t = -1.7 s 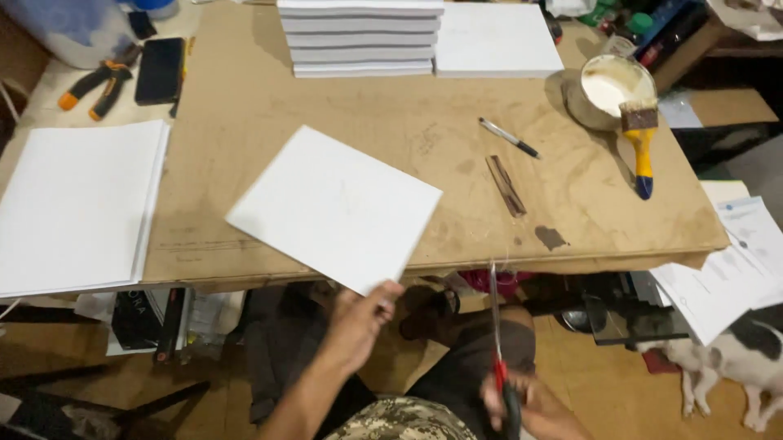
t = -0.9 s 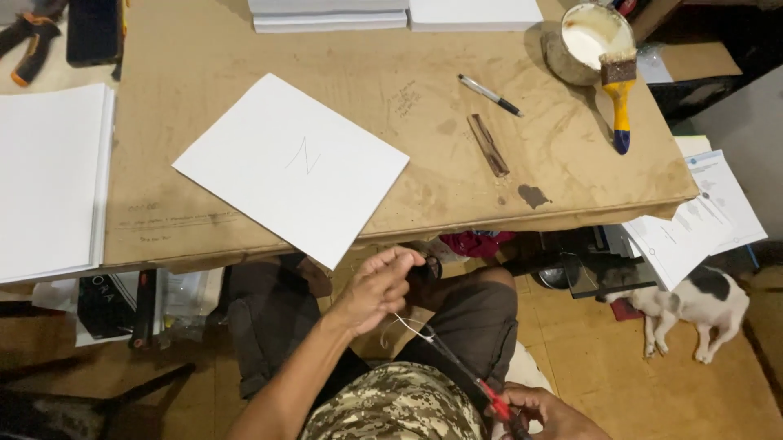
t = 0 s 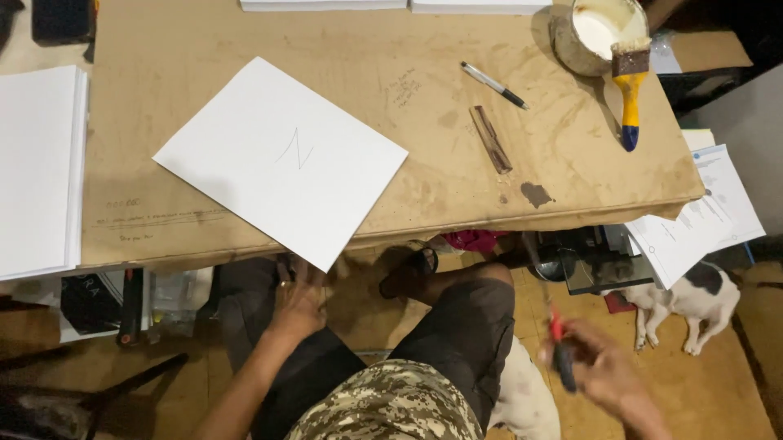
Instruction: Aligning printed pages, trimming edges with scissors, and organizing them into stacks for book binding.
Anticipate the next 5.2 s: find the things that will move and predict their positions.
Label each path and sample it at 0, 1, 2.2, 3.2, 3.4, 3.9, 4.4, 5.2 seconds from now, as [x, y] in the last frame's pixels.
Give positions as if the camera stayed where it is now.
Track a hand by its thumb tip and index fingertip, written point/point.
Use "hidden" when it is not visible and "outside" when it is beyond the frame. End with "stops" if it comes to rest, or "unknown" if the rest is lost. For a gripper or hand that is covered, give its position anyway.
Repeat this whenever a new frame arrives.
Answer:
white booklet marked N: [283, 159] [314, 178] [332, 182] [339, 179] [336, 184] [318, 168] [335, 165] [293, 169]
red and black scissors: [554, 323] [555, 129] stops
left hand: [323, 308]/[325, 261] [342, 268]/[366, 267] [301, 205]/[288, 209] [414, 191]/[381, 167] [383, 174]/[374, 172] [190, 170]/[214, 162] [217, 154]/[240, 144] [100, 116]/[125, 121]
right hand: [541, 356]/[542, 341] [497, 195]/[489, 210] [437, 238]/[396, 257] [451, 133]/[415, 148] [448, 138]/[419, 143] [396, 159]/[402, 124] [400, 117]/[411, 98] [400, 133]/[415, 102]

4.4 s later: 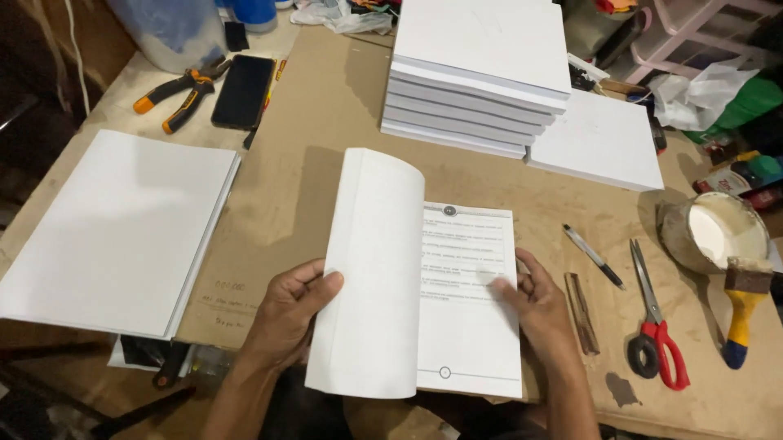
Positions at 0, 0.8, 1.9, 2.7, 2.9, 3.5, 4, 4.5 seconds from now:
white booklet marked N: [418, 284] [386, 284] [450, 304] [387, 282] [384, 282] [389, 282] [388, 279] [381, 282]
left hand: [337, 280]/[355, 267] [260, 232]/[273, 232] [403, 264]/[411, 246] [252, 230]/[254, 208] [250, 233]/[244, 210] [262, 244]/[268, 222] [265, 247]/[267, 228] [262, 249]/[261, 229]
right hand: [505, 275]/[514, 250] [500, 289]/[518, 257] [524, 293]/[544, 260] [408, 307]/[411, 265] [407, 307]/[410, 265] [385, 377]/[380, 324] [392, 400]/[382, 353] [409, 262]/[396, 236]

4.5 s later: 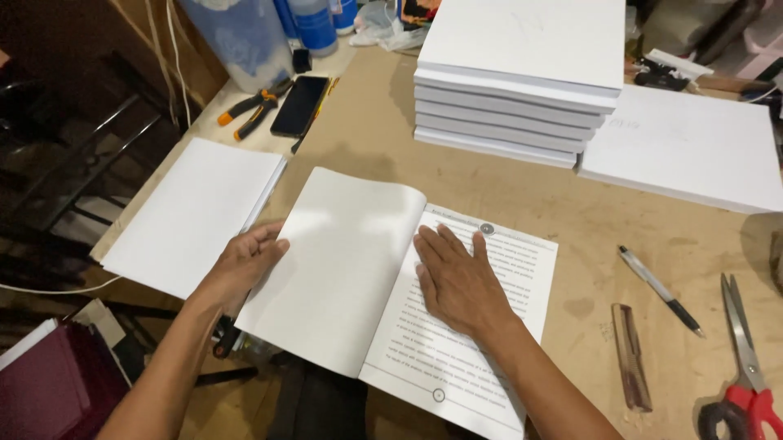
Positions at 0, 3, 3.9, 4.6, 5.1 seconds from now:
white booklet marked N: [394, 287] [314, 358] [416, 414] [423, 385] outside
left hand: [287, 242]/[293, 226] [348, 165]/[379, 161] [382, 330]/[406, 281] [349, 393]/[352, 344] [426, 33]/[394, 7]
right hand: [418, 268]/[415, 243] outside/[476, 395] outside/[512, 427] outside/[529, 433] [688, 5]/[691, 7]

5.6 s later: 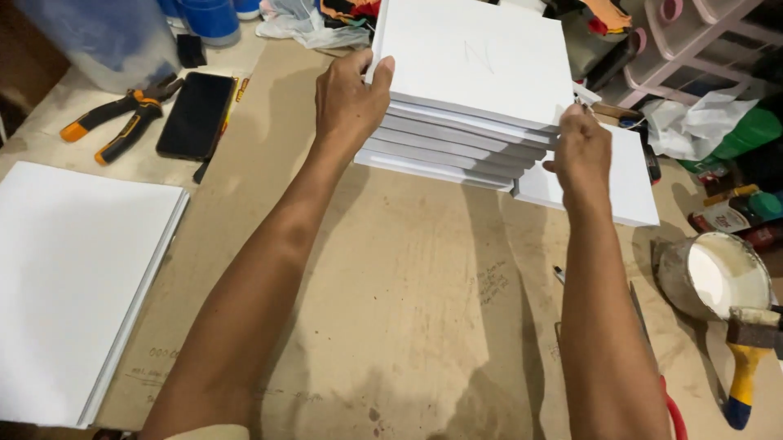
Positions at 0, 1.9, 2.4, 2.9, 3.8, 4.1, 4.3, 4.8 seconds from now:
white booklet marked N: [475, 59] hidden [472, 111] [472, 111] [472, 111] hidden hidden hidden
booklet with printed title page: hidden outside [641, 414] [466, 324] [440, 346] stops
blank white sheet: [67, 287] [67, 287] [67, 287] [67, 287] [72, 272] [84, 268] [91, 260] [95, 266]
left hand: [382, 61]/[362, 86] [371, 409]/[355, 353] [334, 384]/[332, 366] [151, 308]/[81, 256] [142, 280]/[133, 282] [149, 290]/[138, 282] [148, 288]/[131, 303] [166, 302]/[142, 274]
right hand: [574, 115]/[564, 139] outside unknown

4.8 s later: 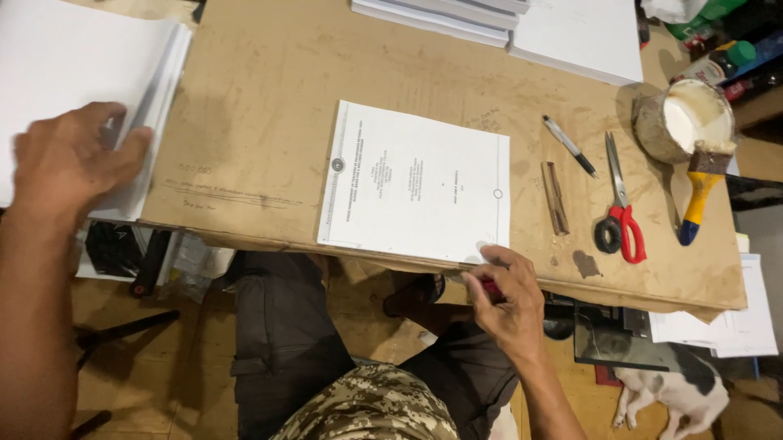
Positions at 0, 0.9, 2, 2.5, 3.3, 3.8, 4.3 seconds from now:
booklet with printed title page: [417, 183] [412, 205] [402, 207] [403, 210] [339, 206] [347, 211] [377, 202]
blank white sheet: [71, 88] [62, 101] stops
left hand: [150, 132]/[122, 112] [351, 210]/[336, 187] [490, 233]/[446, 205] [413, 189]/[400, 198] [178, 162]/[181, 177] [242, 137]/[228, 156] [295, 85]/[270, 99]
right hand: [468, 277]/[475, 268] [481, 240]/[488, 236] [451, 292]/[465, 272] [519, 290]/[505, 277] [455, 280]/[437, 269] [437, 315]/[419, 309] [463, 274]/[445, 276]

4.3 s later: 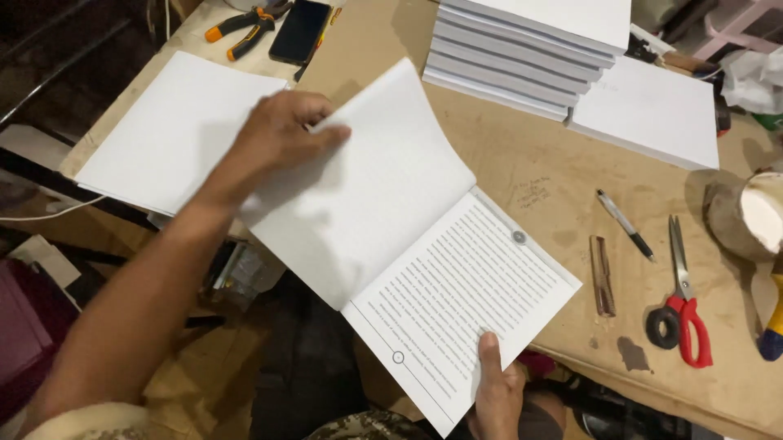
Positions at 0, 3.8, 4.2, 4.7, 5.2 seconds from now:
booklet with printed title page: [410, 248] [414, 246] [456, 227] [462, 226] [445, 210]
blank white sheet: [177, 128] [177, 128] [177, 128] [176, 130] [279, 94]
left hand: [352, 137]/[330, 147] [388, 109]/[364, 108] [433, 221]/[438, 203] [258, 157]/[224, 133] [243, 142]/[267, 131]
right hand: [483, 334]/[468, 333] [499, 345]/[494, 343] [538, 252]/[532, 239] [529, 264]/[548, 245] [523, 214]/[531, 198]

